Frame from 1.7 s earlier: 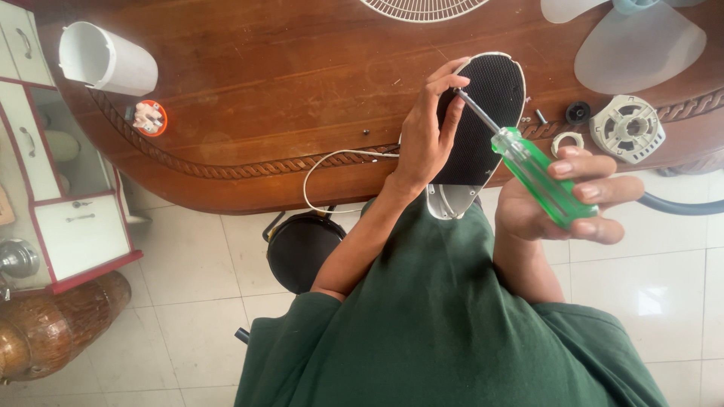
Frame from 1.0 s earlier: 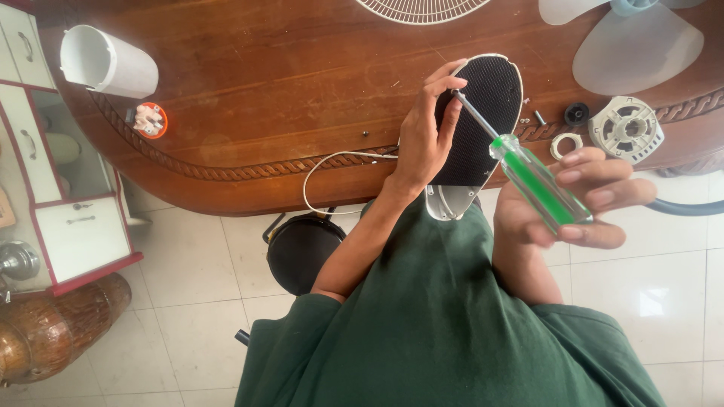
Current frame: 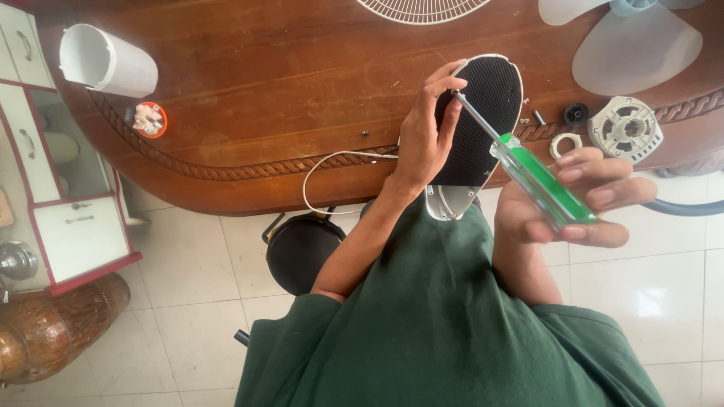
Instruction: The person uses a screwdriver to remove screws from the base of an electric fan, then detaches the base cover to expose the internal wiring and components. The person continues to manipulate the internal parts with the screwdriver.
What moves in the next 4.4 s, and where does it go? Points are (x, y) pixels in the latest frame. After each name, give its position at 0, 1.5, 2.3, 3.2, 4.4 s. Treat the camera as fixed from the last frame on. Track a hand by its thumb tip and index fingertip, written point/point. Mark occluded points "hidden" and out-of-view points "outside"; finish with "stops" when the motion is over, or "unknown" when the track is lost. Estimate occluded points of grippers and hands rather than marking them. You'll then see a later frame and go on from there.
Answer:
right hand: (530, 238)/(565, 224) (545, 217)/(586, 207) (550, 225)/(590, 216) (558, 241)/(592, 219) (541, 230)/(573, 219)

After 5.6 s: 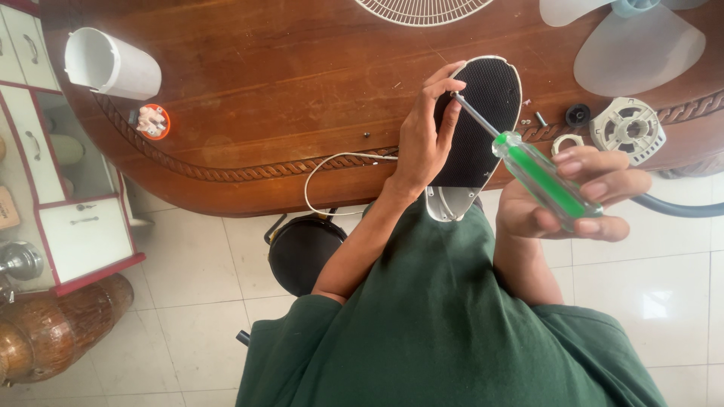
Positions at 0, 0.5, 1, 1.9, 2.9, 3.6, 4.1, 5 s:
green-handled screwdriver: (528, 165) (535, 158) (533, 160) (594, 146) (569, 171) (572, 153) (560, 151) (553, 164)
white fan stand with black oval base cover: (476, 127) (474, 127) (476, 127) (478, 129) (464, 147) (482, 148) (481, 145) (489, 141)
small metal screw: (454, 94) (452, 94) (453, 94) (454, 93) (433, 120) (447, 126) (447, 123) (453, 117)
left hand: (460, 99)/(458, 82) (459, 99)/(456, 81) (458, 98)/(456, 81) (458, 97)/(456, 82) (440, 126)/(434, 113) (455, 131)/(443, 118) (455, 130)/(443, 118) (461, 119)/(454, 108)
right hand: (540, 226)/(580, 218) (558, 216)/(591, 216) (547, 218)/(576, 218) (637, 192)/(701, 185) (594, 156)/(593, 147) (556, 143)/(563, 132) (540, 150)/(541, 139) (536, 140)/(529, 118)

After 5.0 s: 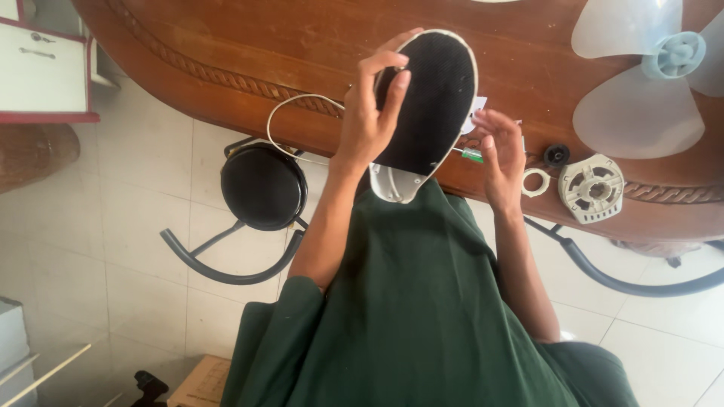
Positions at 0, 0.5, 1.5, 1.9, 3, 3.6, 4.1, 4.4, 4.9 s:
white fan stand with black oval base cover: (427, 111) (425, 108) (425, 122) (426, 125) stops
small metal screw: (398, 69) (402, 63) (405, 78) (405, 78) stops
left hand: (405, 76)/(402, 59) (409, 70)/(406, 51) (409, 89)/(403, 74) (410, 89)/(407, 70) (415, 87)/(403, 74) (418, 89)/(407, 77) (420, 90)/(415, 73) (411, 93)/(415, 74) (413, 90)/(412, 73)
right hand: (485, 137)/(489, 114) (440, 97)/(468, 63) (444, 105)/(472, 76) (445, 108)/(472, 79) stops

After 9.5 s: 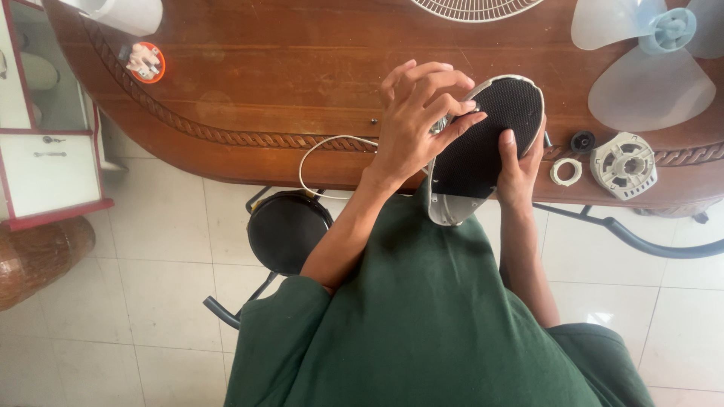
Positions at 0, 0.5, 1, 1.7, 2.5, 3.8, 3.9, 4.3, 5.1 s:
right hand: (506, 131)/(525, 100) (506, 133)/(524, 101) (507, 131)/(525, 101) (507, 131)/(526, 101) (501, 134)/(520, 105) (497, 137)/(514, 106) stops

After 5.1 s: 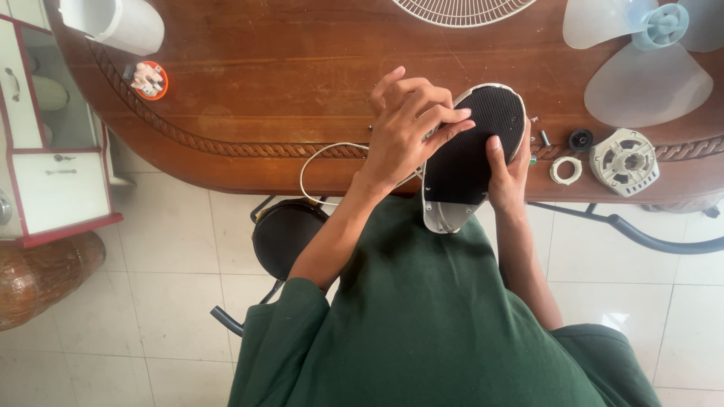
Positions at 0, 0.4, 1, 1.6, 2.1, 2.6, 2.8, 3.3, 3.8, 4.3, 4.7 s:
white fan stand with black oval base cover: (473, 151) (470, 152) (473, 151) (475, 152) (476, 152) (496, 150) (496, 150) (499, 153) stops
small metal screw: (463, 120) (456, 121) (461, 122) (462, 122) (446, 113) (359, 115) (358, 125) stops
left hand: (474, 124)/(460, 115) (476, 130)/(442, 123) (464, 137)/(464, 117) (466, 129)/(458, 124) (447, 121)/(436, 109) (360, 121)/(360, 108) (362, 128)/(360, 117) (364, 134)/(359, 129) (365, 130)/(358, 124) (365, 131)/(358, 121) (362, 126)/(349, 111)
right hand: (492, 137)/(507, 107) (489, 138)/(503, 109) (493, 137)/(506, 108) (494, 138)/(508, 108) (496, 139)/(511, 109) (519, 142)/(538, 113) (524, 144)/(544, 115) (528, 150)/(539, 124) (523, 157)/(542, 132) (521, 155)/(539, 130) (520, 151)/(546, 128)

